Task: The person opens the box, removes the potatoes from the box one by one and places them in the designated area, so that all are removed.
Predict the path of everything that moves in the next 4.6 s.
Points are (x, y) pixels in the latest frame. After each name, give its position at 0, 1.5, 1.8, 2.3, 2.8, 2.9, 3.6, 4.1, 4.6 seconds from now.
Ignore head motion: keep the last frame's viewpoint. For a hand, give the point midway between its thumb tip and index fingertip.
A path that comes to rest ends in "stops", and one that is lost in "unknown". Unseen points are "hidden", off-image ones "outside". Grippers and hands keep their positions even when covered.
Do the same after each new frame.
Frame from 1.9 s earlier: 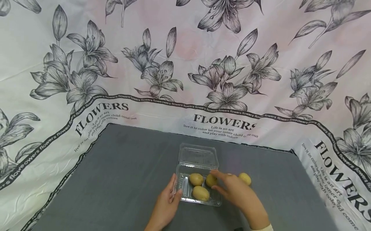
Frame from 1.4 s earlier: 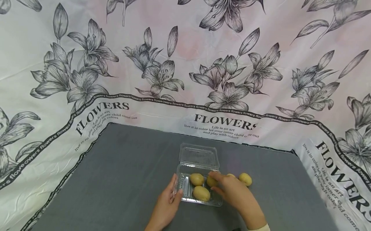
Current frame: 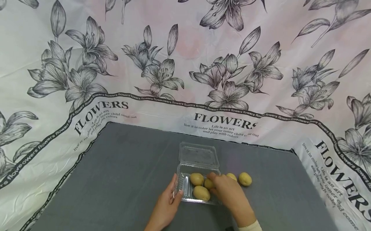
small yellow potato: (209, 183) (213, 180) (217, 178) (222, 176) (228, 175) (230, 175) (244, 175) (253, 176) (259, 177)
right hand: (212, 185) (215, 180) (218, 178) (223, 176) (229, 175) (231, 174) (243, 174) (252, 175) (259, 177)

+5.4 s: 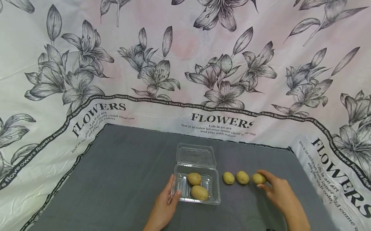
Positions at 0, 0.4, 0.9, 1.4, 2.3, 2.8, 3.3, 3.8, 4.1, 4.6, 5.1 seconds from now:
small yellow potato: (259, 179) (259, 180) (258, 180) (259, 181) (261, 186) stops
right hand: (259, 178) (259, 178) (258, 179) (260, 180) (256, 178) (239, 175) (217, 179) (207, 184) (203, 186) (201, 189) (200, 190)

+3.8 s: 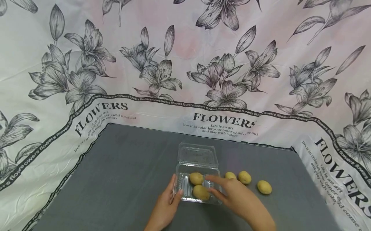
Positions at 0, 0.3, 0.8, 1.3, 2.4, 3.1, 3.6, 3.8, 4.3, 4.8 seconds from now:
large oval yellow potato: (201, 192) (201, 192) (200, 193) (200, 192) (200, 191) (200, 191) (200, 191) (201, 191) (209, 187) (219, 185)
right hand: (209, 184) (205, 186) (203, 189) (202, 190) (201, 190) (201, 190) (202, 190) (203, 190) (211, 186) (221, 184)

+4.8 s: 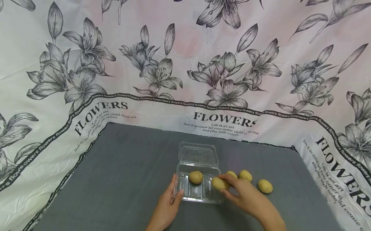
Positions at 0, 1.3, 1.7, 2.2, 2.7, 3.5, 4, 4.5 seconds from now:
large oval yellow potato: (220, 184) (237, 190) (237, 193) (236, 194) (237, 195) (240, 198) stops
right hand: (222, 183) (238, 189) (238, 192) (237, 193) (237, 194) (237, 193) (231, 186) (219, 182)

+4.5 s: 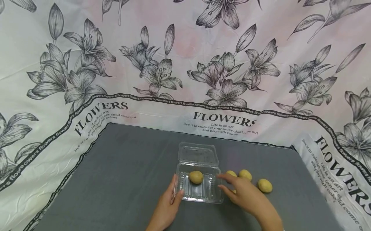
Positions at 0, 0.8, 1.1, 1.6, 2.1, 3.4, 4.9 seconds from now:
right hand: (219, 181) (203, 179) (201, 179) (199, 178) (198, 177) (192, 178) (199, 178)

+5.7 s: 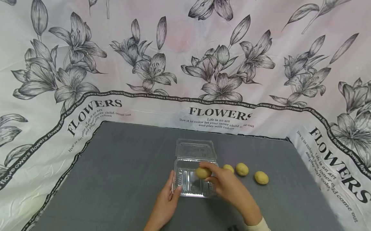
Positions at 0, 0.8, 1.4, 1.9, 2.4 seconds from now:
brownish yellow potato: (203, 173) (215, 173) (226, 174) (241, 177) (249, 181)
right hand: (206, 172) (218, 172) (229, 173) (243, 175) (250, 180)

